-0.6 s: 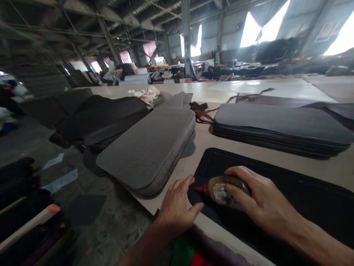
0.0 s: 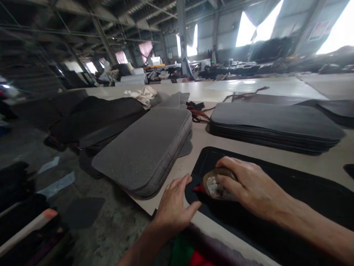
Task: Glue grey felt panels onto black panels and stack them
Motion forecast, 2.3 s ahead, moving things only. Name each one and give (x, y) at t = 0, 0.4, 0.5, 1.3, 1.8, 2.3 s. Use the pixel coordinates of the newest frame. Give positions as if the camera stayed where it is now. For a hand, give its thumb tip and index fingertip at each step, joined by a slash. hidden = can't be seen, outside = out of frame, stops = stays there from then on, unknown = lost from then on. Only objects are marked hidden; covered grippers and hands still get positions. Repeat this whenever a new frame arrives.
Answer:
glue bottle with red nozzle: (218, 185) (224, 186) (223, 184) (227, 184) (261, 195) outside
right hand: (221, 175)/(218, 174) (225, 173)/(224, 175) (223, 172)/(221, 173) (227, 171)/(224, 173) (263, 181)/(258, 183) outside

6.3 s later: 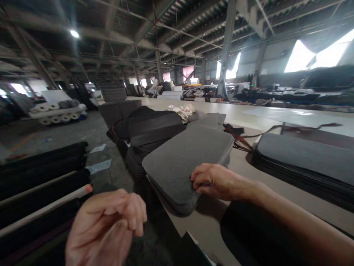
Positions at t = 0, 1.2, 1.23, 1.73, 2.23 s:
right hand: (197, 192)/(196, 194) (201, 185)/(199, 190) (202, 186)/(199, 190) (201, 187)/(198, 191) (202, 191)/(199, 195)

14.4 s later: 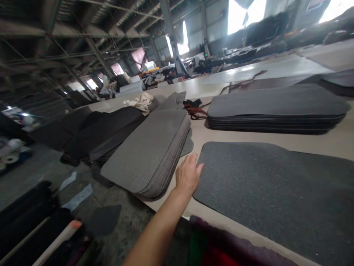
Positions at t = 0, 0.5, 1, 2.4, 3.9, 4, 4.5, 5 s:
grey felt panel: (279, 192) (291, 194) (281, 190) (273, 182) (280, 185) stops
left hand: (201, 165)/(197, 156) (258, 192)/(261, 187) (296, 205)/(297, 185) (271, 174)/(255, 154) (283, 179)/(257, 154) (282, 177)/(255, 153) (229, 162)/(214, 146) (235, 168)/(226, 148)

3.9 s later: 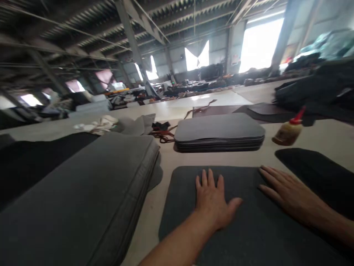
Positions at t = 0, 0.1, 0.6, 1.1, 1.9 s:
left hand: (242, 199)/(220, 176) (240, 198)/(218, 175) (198, 189)/(183, 172) (204, 196)/(194, 174) (187, 219)/(185, 195)
right hand: (262, 190)/(255, 175) (267, 193)/(254, 185) (273, 194)/(254, 186) (251, 199)/(255, 174) (288, 227)/(290, 199)

